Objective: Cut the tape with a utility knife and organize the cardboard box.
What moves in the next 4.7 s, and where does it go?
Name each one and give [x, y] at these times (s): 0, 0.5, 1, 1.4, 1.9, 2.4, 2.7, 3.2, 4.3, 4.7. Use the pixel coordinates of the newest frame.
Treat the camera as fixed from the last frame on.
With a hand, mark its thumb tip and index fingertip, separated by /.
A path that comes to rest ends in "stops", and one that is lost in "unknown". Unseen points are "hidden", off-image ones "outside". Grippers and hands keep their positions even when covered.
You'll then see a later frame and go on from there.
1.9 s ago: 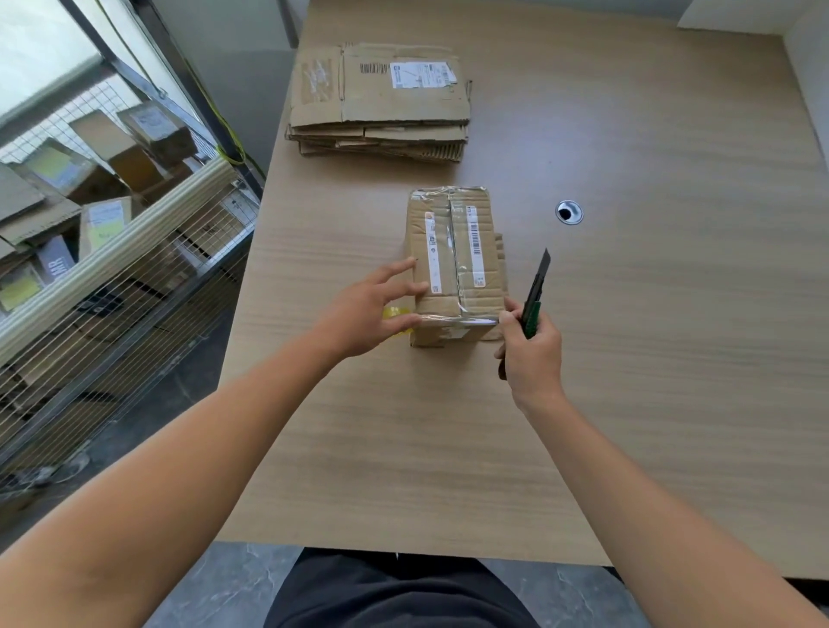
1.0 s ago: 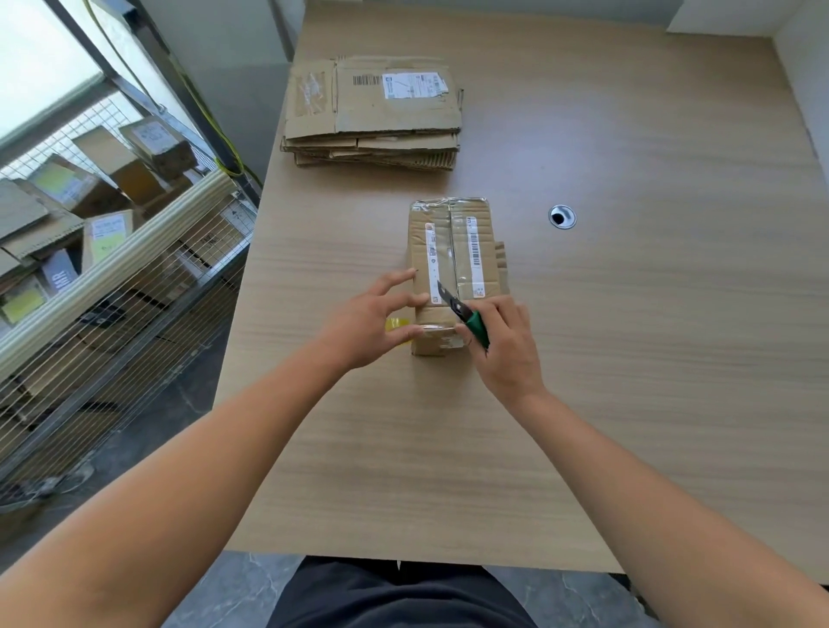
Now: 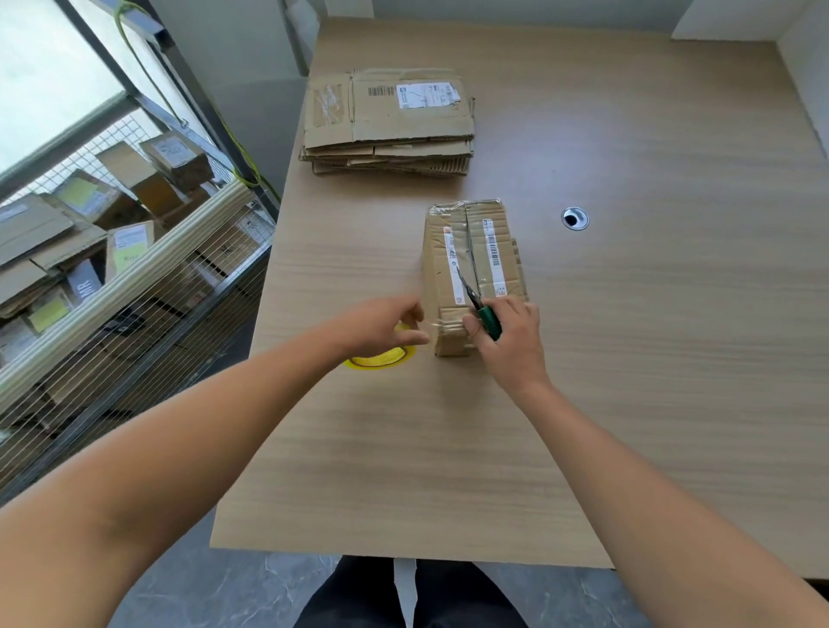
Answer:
cardboard box with two narrow white labels: [471, 273] [470, 276] [476, 279] [473, 277] [472, 277] [472, 277] [472, 277] [472, 277] [502, 251] [527, 251]
green utility knife: [486, 316] [492, 317] [450, 381] [441, 369] [441, 399] [388, 378] [365, 372] [361, 370] [370, 368] [370, 368]
yellow tape roll: [381, 352] [387, 343] [397, 349] [385, 341] [371, 332] [273, 357] [273, 375] [289, 376] [291, 382] [291, 382]
left hand: [425, 340]/[421, 323] [428, 333]/[456, 296] [428, 332]/[452, 294] [424, 331]/[449, 286] [388, 343]/[382, 324] [327, 352]/[323, 356] [312, 374]/[316, 367] [324, 374]/[318, 353] [500, 249]/[472, 234] [510, 252]/[493, 238]
right hand: [467, 318]/[476, 313] [466, 320]/[480, 314] [440, 380]/[446, 392] [445, 374]/[444, 374] [442, 401]/[444, 409] [382, 387]/[391, 387] [359, 391]/[377, 366] [348, 380]/[378, 352] [549, 250]/[549, 234] [585, 237]/[578, 222]

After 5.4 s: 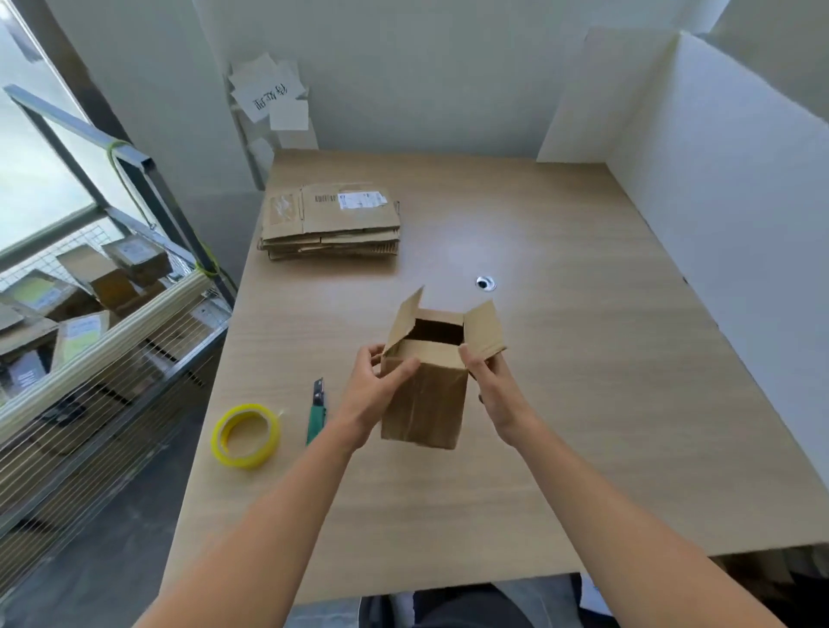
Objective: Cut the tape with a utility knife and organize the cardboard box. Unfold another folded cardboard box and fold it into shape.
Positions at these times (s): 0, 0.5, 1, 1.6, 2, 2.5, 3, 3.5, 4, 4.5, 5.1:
cardboard box with two narrow white labels: [433, 377] [431, 382] [443, 380] [443, 387] [443, 381] [480, 355] [585, 247] [630, 204] [622, 211] stops
cardboard box with a wide white shipping label: [330, 211] [330, 211] [330, 211] [330, 211] [330, 211] [330, 211] [330, 211] [330, 211] [330, 211] [334, 219] [359, 262]
left hand: [419, 353]/[393, 348] [385, 409]/[338, 381] [427, 385]/[427, 404] [437, 363]/[439, 324] [438, 336]/[422, 301] [476, 368]/[465, 358] [603, 238]/[592, 236] [621, 168]/[602, 188] [382, 202]/[358, 206] [304, 205]/[266, 213] [319, 249]/[292, 254]
right hand: [461, 345]/[462, 337] [473, 409]/[500, 365] [485, 393]/[486, 403] [458, 444]/[478, 382] [455, 443]/[481, 378] [511, 400]/[535, 357] [638, 257]/[650, 241] [658, 200]/[663, 183] [427, 218]/[430, 205] [365, 205]/[379, 193] [417, 226]/[428, 236]

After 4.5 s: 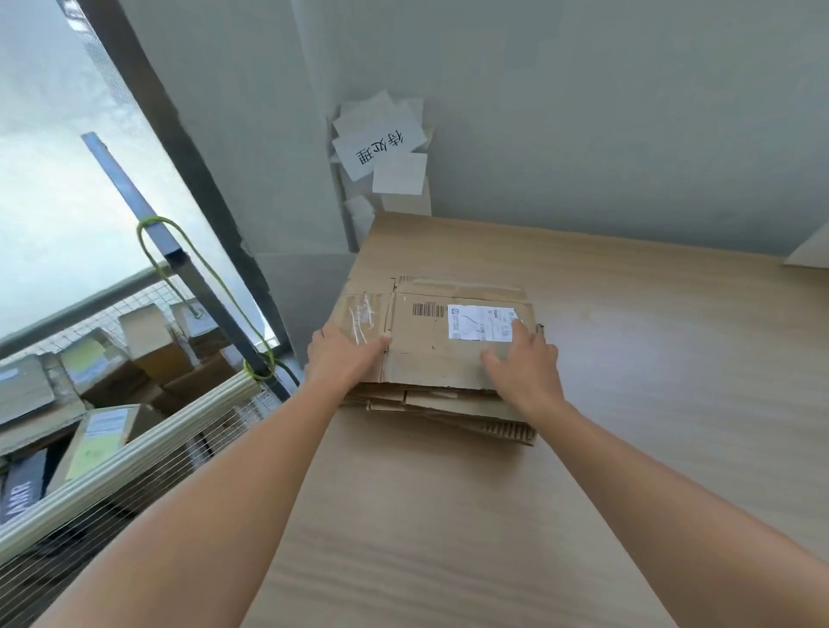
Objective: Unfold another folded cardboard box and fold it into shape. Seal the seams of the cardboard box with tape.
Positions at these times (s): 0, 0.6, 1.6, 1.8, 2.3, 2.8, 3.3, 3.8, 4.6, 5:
cardboard box with a wide white shipping label: [434, 337] [461, 435] outside outside outside outside outside outside outside outside
left hand: [390, 334]/[335, 330] [395, 465]/[350, 445] outside outside outside outside outside outside outside outside
right hand: [489, 350]/[515, 324] [597, 444]/[605, 438] unknown

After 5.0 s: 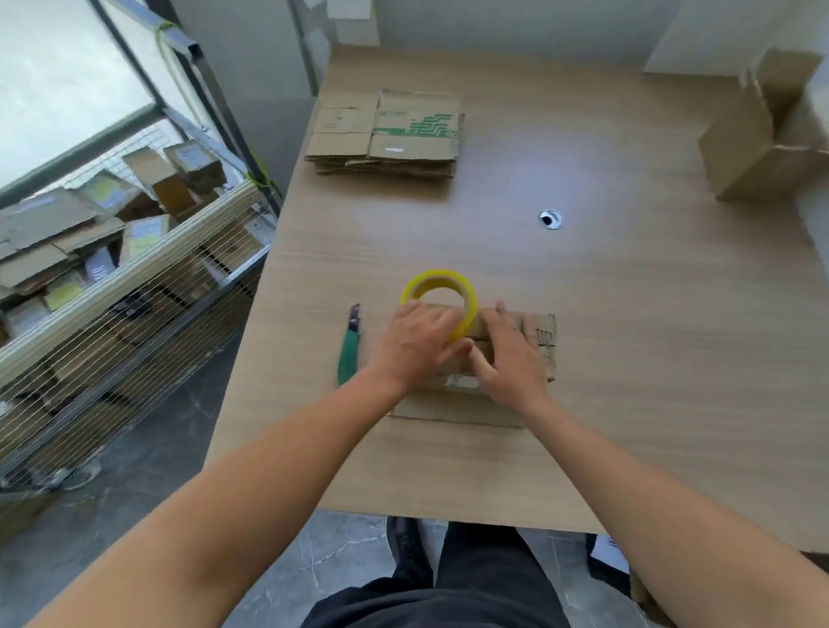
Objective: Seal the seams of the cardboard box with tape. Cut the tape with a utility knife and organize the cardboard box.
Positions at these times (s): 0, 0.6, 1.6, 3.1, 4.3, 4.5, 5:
cardboard box with a wide white shipping label: [469, 363] [469, 359] [475, 352] [464, 344] [489, 319] [494, 313] [492, 309]
green utility knife: [348, 347] [348, 347] [348, 347] [348, 347] [348, 347] [348, 347] [379, 384]
yellow tape roll: [438, 303] [437, 312] [442, 306] [365, 324] [409, 357] [401, 356] [395, 336]
left hand: [465, 338]/[445, 327] [462, 336]/[439, 335] [464, 330]/[440, 329] [388, 313]/[394, 283] [425, 333]/[444, 302] [425, 331]/[444, 303] [421, 322]/[440, 297]
right hand: [468, 346]/[480, 309] [479, 324]/[482, 326] [569, 340]/[581, 349] [492, 316]/[514, 280] [499, 279]/[513, 239] [413, 471]/[408, 447] [385, 433]/[387, 403]

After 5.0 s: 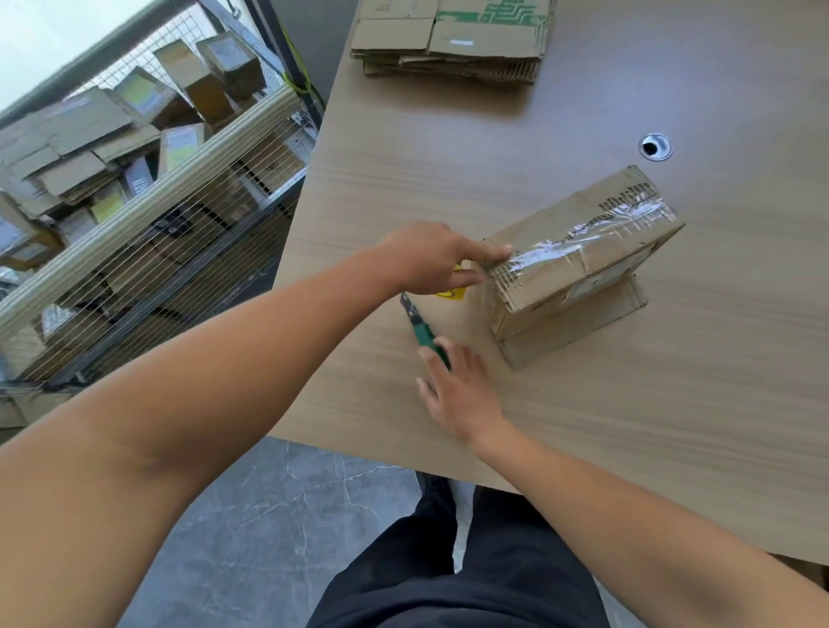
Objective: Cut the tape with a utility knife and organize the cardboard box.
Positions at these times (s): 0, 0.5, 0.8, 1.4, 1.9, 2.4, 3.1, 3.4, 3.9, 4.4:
cardboard box with a wide white shipping label: [576, 263] [579, 267] [576, 264] [569, 264] [567, 260] [583, 255] [543, 213] stops
green utility knife: [425, 337] [601, 347] [525, 299] [517, 321] [524, 343] [594, 292] [604, 253] [615, 246] [587, 218] [653, 242]
yellow tape roll: [449, 285] [469, 299] [461, 294] [422, 323] [421, 259] [474, 246] [484, 249] [496, 254] [490, 256] [509, 294]
left hand: [483, 272]/[510, 242] [494, 284]/[519, 251] [484, 282]/[492, 241] [472, 299]/[461, 302] [467, 267]/[433, 246] [511, 302]/[483, 255] [493, 256]/[510, 244] [504, 261]/[522, 246] [504, 262]/[521, 245] [529, 260]/[548, 222]
right hand: [426, 388]/[431, 356] [569, 358]/[563, 366] [513, 295]/[500, 300] [507, 312]/[522, 341] [511, 335]/[530, 346] [534, 311]/[547, 305] [525, 259]/[535, 262] [533, 246]/[531, 259] [522, 242]/[523, 260] [566, 251]/[580, 257]

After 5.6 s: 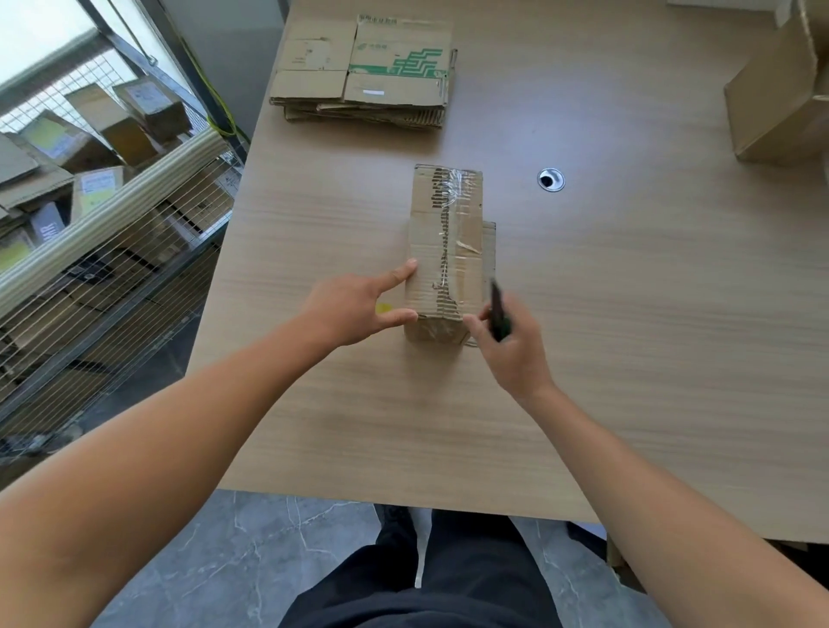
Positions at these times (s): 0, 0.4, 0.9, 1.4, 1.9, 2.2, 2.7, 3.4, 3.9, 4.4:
cardboard box with a wide white shipping label: [446, 254] [449, 256] [450, 254] [450, 252] [456, 255] [459, 258] [463, 265] [438, 251] [427, 283] [436, 276]
green utility knife: [497, 315] [490, 321] [460, 334] [469, 339] [442, 389] [425, 363] [441, 395] [488, 306] [507, 309] [450, 300]
yellow tape roll: [385, 309] [388, 317] [371, 348] [374, 319] [376, 319] [378, 318] [381, 311] [415, 314] [303, 316] [334, 338]
left hand: [417, 312]/[414, 256] [420, 315]/[414, 260] [403, 326]/[409, 312] [403, 317]/[411, 258] [407, 310]/[428, 265] [405, 310]/[428, 265] [406, 309]/[432, 272] [435, 326]/[432, 285] [355, 297]/[343, 225] [372, 347]/[377, 266]
right hand: [467, 315]/[482, 319] [471, 314]/[488, 313] [462, 317]/[454, 299] [475, 326]/[452, 295] [426, 356]/[418, 372] [412, 336]/[406, 359] [423, 390]/[439, 415] [475, 309]/[488, 308] [504, 323]/[507, 309] [423, 321]/[446, 303]

